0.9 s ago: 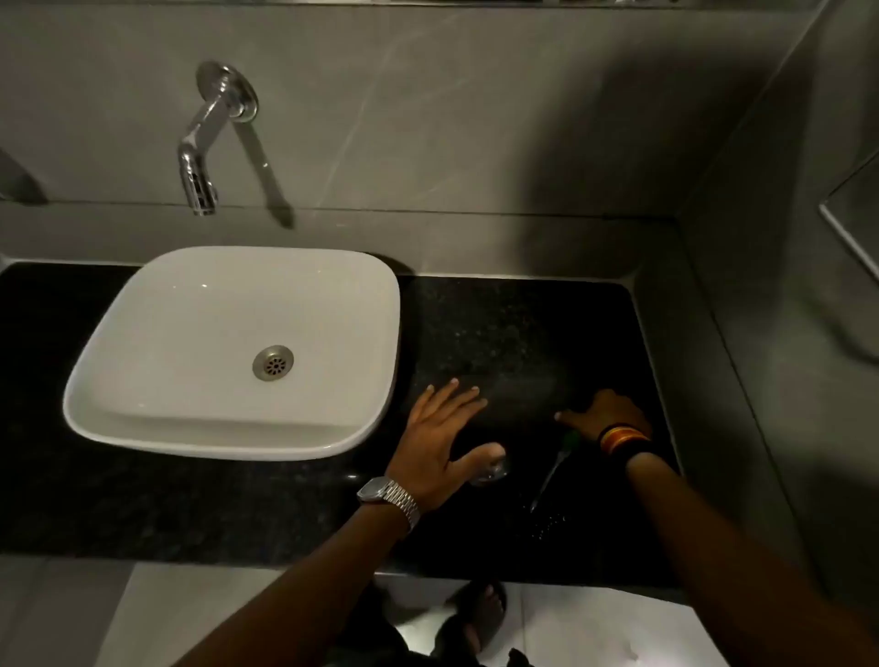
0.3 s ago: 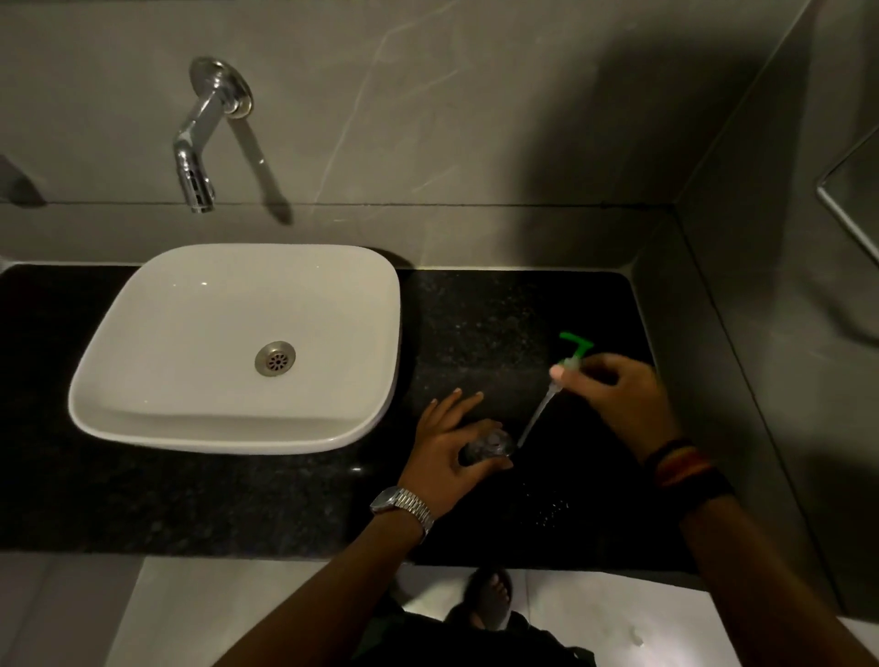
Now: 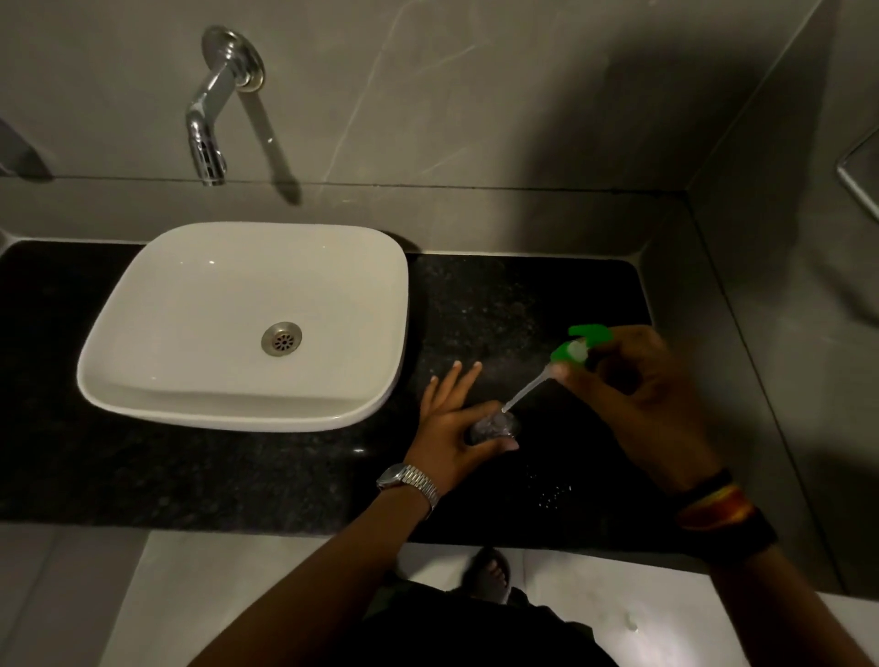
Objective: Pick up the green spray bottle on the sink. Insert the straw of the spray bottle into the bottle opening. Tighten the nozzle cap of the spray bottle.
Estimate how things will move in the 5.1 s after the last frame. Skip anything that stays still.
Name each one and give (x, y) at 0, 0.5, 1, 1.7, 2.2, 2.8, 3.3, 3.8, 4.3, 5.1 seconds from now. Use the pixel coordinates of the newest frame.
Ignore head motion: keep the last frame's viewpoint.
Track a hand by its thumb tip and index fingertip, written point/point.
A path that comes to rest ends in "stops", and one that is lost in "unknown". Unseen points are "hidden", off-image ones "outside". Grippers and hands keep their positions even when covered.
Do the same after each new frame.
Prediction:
green pump nozzle with straw: (571, 353) (497, 420) (502, 417) stops
left hand: (513, 443)/(505, 407) (499, 433)/(500, 411) stops
right hand: (562, 372)/(570, 350) (493, 431)/(509, 419) (495, 431)/(515, 424) (502, 431)/(506, 410) (494, 430)/(506, 414) (494, 438)/(501, 404) (492, 430)/(501, 413) (493, 425)/(509, 412) (483, 433)/(506, 402) (488, 432)/(505, 396)

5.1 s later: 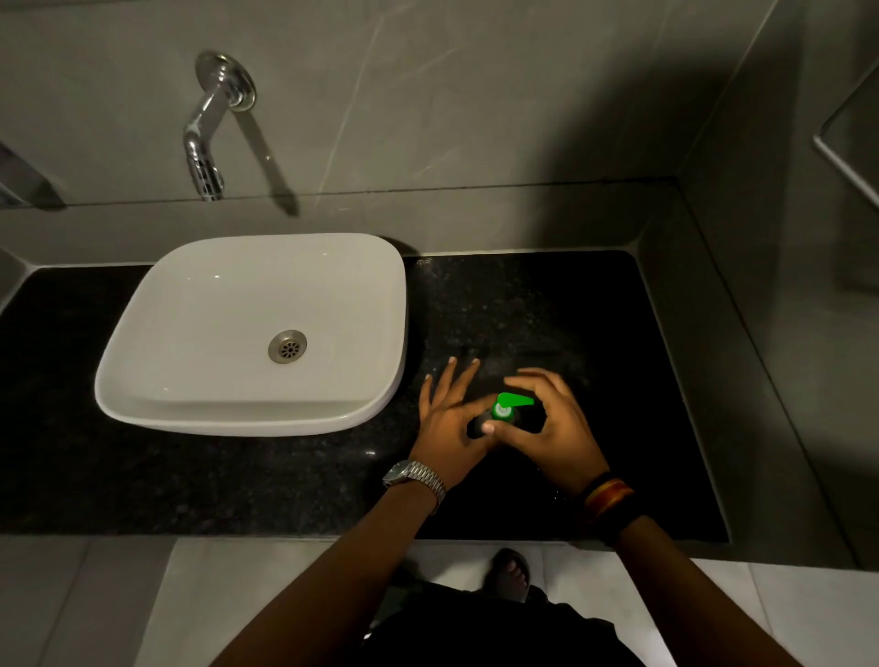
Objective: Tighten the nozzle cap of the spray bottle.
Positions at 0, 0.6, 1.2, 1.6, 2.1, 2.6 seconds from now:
left hand: (502, 426)/(503, 394) (501, 428)/(502, 397) (507, 428)/(500, 408) (506, 428)/(500, 407) (519, 431)/(512, 403) (519, 431)/(513, 405)
right hand: (488, 424)/(504, 388) (490, 422)/(511, 404) (497, 421)/(498, 394) (490, 422)/(502, 392) (508, 412)/(488, 415) (512, 415)/(493, 422)

